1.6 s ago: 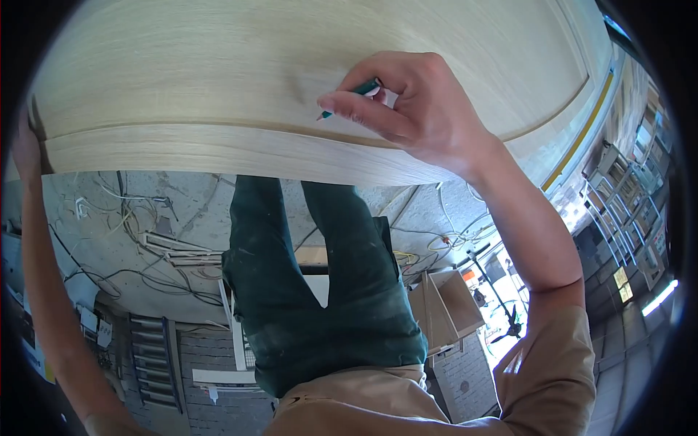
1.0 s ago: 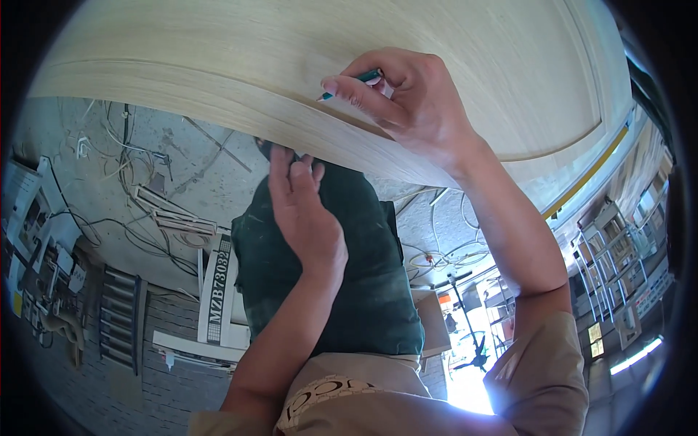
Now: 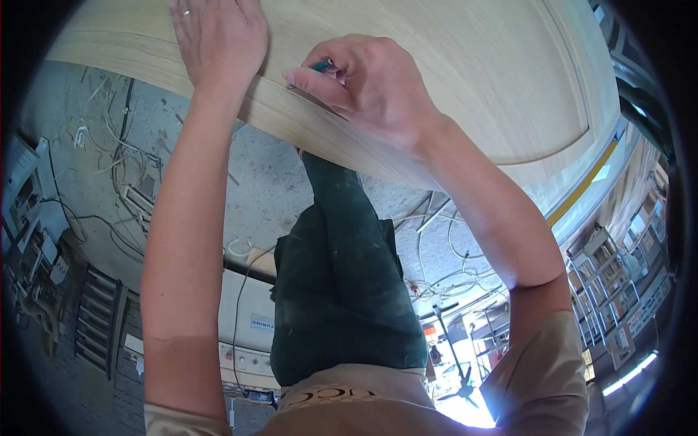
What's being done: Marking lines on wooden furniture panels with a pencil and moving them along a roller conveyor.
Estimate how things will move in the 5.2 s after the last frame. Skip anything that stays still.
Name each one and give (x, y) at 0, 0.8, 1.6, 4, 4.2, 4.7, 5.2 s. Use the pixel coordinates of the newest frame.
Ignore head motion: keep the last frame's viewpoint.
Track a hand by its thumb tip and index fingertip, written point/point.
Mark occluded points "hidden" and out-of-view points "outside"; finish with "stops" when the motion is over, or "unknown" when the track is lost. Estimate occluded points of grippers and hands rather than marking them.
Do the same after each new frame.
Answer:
green pencil: (318, 68) (514, 186) (307, 65) (528, 146) (551, 149) (549, 182) (543, 241)
right hand: (298, 80)/(317, 73) (536, 183)/(513, 186) (293, 75)/(312, 68) (520, 156)/(521, 155) (546, 153)/(537, 149) (547, 178)/(539, 171) (547, 241)/(538, 234)

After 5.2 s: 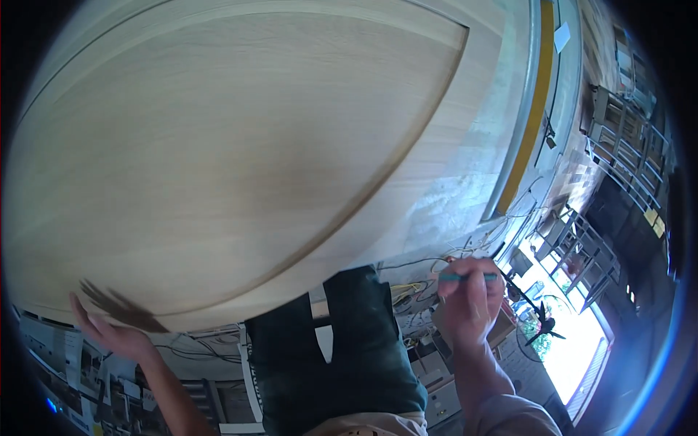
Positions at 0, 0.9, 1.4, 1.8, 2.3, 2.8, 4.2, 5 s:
green pencil: (467, 277) (357, 213) (347, 207) (428, 95) (445, 61) (463, 9) (402, 166) (460, 149)
left hand: (92, 315)/(74, 296) (236, 253)/(218, 240) (235, 254)/(216, 236) (238, 251)/(217, 230) (235, 251)/(216, 228) (238, 252)/(221, 227) (237, 255)/(220, 230) (227, 259)/(207, 239)
right hand: (473, 276)/(456, 268) (345, 229)/(344, 214) (344, 223)/(350, 206) (421, 122)/(430, 110) (435, 86)/(438, 75) (462, 21)/(475, 17) (401, 174)/(406, 161) (446, 144)/(434, 138)

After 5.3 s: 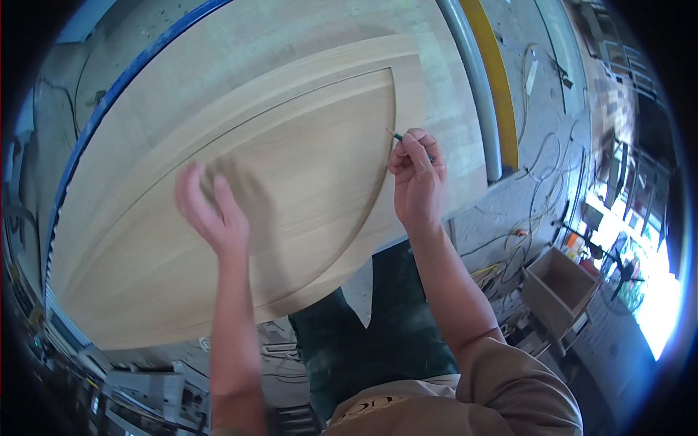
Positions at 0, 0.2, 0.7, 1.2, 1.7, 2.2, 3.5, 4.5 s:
green pencil: (406, 143) (390, 156) (380, 166) (401, 97) (398, 86) (369, 92) (233, 154) (248, 141)
left hand: (221, 180)/(202, 166) (225, 89)/(208, 67) (244, 90)/(232, 84) (246, 91)/(235, 88) (245, 92)/(233, 89) (247, 92)/(235, 90) (249, 93)/(236, 91) (148, 164)/(148, 143)
right hand: (409, 140)/(406, 136) (398, 156)/(392, 149) (392, 170)/(386, 159) (394, 87)/(398, 86) (390, 77)/(396, 77) (361, 83)/(368, 81) (227, 147)/(233, 138) (231, 137)/(245, 129)

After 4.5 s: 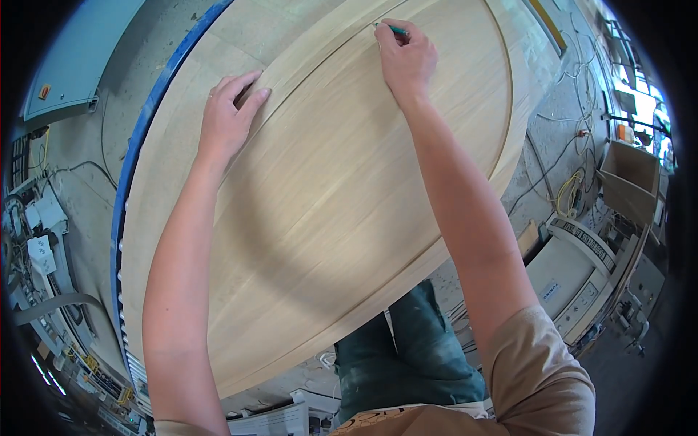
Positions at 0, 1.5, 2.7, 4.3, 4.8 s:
green pencil: (396, 31) (252, 169) (291, 153) (193, 268) (193, 268)
left hand: (267, 91)/(257, 76) (270, 89)/(259, 71) (171, 248)/(165, 232) (176, 239)/(171, 223) (176, 240)/(171, 224)
right hand: (380, 27)/(384, 26) (245, 164)/(248, 157) (279, 152)/(280, 146) (187, 261)/(188, 255) (187, 265)/(187, 261)

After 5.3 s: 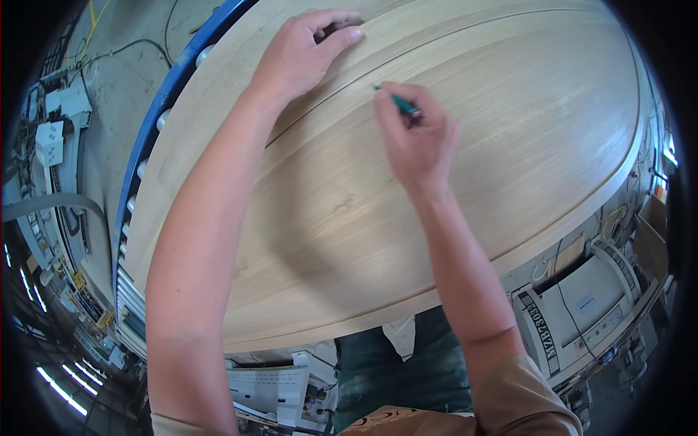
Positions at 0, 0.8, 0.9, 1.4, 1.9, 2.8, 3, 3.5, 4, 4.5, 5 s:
green pencil: (400, 101) (320, 130) (288, 155) (284, 156) (215, 220) (302, 186) (305, 183) (237, 209) (242, 205) (248, 201) (264, 189)
left hand: (359, 39)/(350, 24) (225, 146)/(224, 135) (226, 142)/(226, 131) (231, 141)/(229, 123) (231, 142)/(229, 127) (161, 219)/(161, 206) (165, 230)/(163, 216) (168, 227)/(166, 215) (170, 246)/(160, 226) (170, 248)/(158, 228) (171, 244)/(160, 234)
right hand: (378, 97)/(383, 89) (305, 125)/(313, 116) (273, 151)/(279, 141) (262, 161)/(269, 151) (215, 214)/(213, 208) (290, 180)/(292, 177) (295, 176)/(295, 171) (226, 205)/(231, 198) (232, 200)/(236, 192) (237, 196)/(243, 187) (251, 185)/(260, 174)

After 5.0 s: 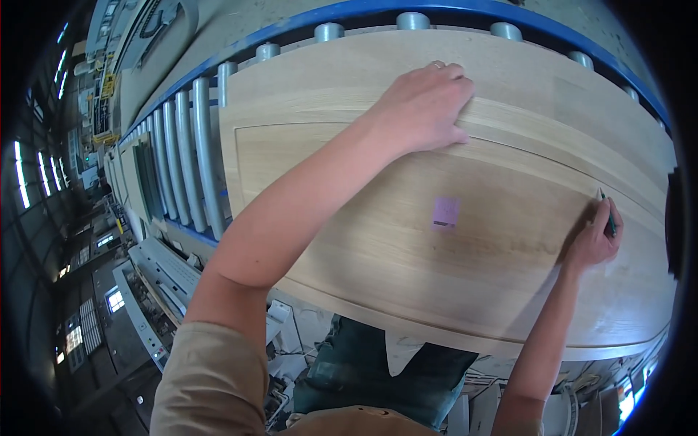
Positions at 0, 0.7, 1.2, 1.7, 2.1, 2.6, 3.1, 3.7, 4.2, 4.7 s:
green pencil: (610, 216) (611, 217) (607, 213) (602, 208) (604, 204) (467, 158) (507, 167) (479, 159) (589, 209) (584, 214)
left hand: (461, 128)/(458, 100) (465, 130)/(464, 100) (454, 129)/(454, 90) (452, 105)/(450, 89) (454, 101)/(450, 90) (464, 104)/(462, 91) (469, 103)/(469, 91) (463, 104)/(462, 89) (467, 107)/(465, 97) (319, 74)/(323, 66)
right hand: (607, 203)/(609, 200) (610, 203)/(612, 201) (604, 198)/(605, 197) (599, 194)/(601, 192) (601, 189)/(602, 188) (461, 144)/(468, 142) (484, 148)/(494, 147) (465, 145)/(471, 144) (583, 190)/(583, 188) (581, 203)/(582, 198)

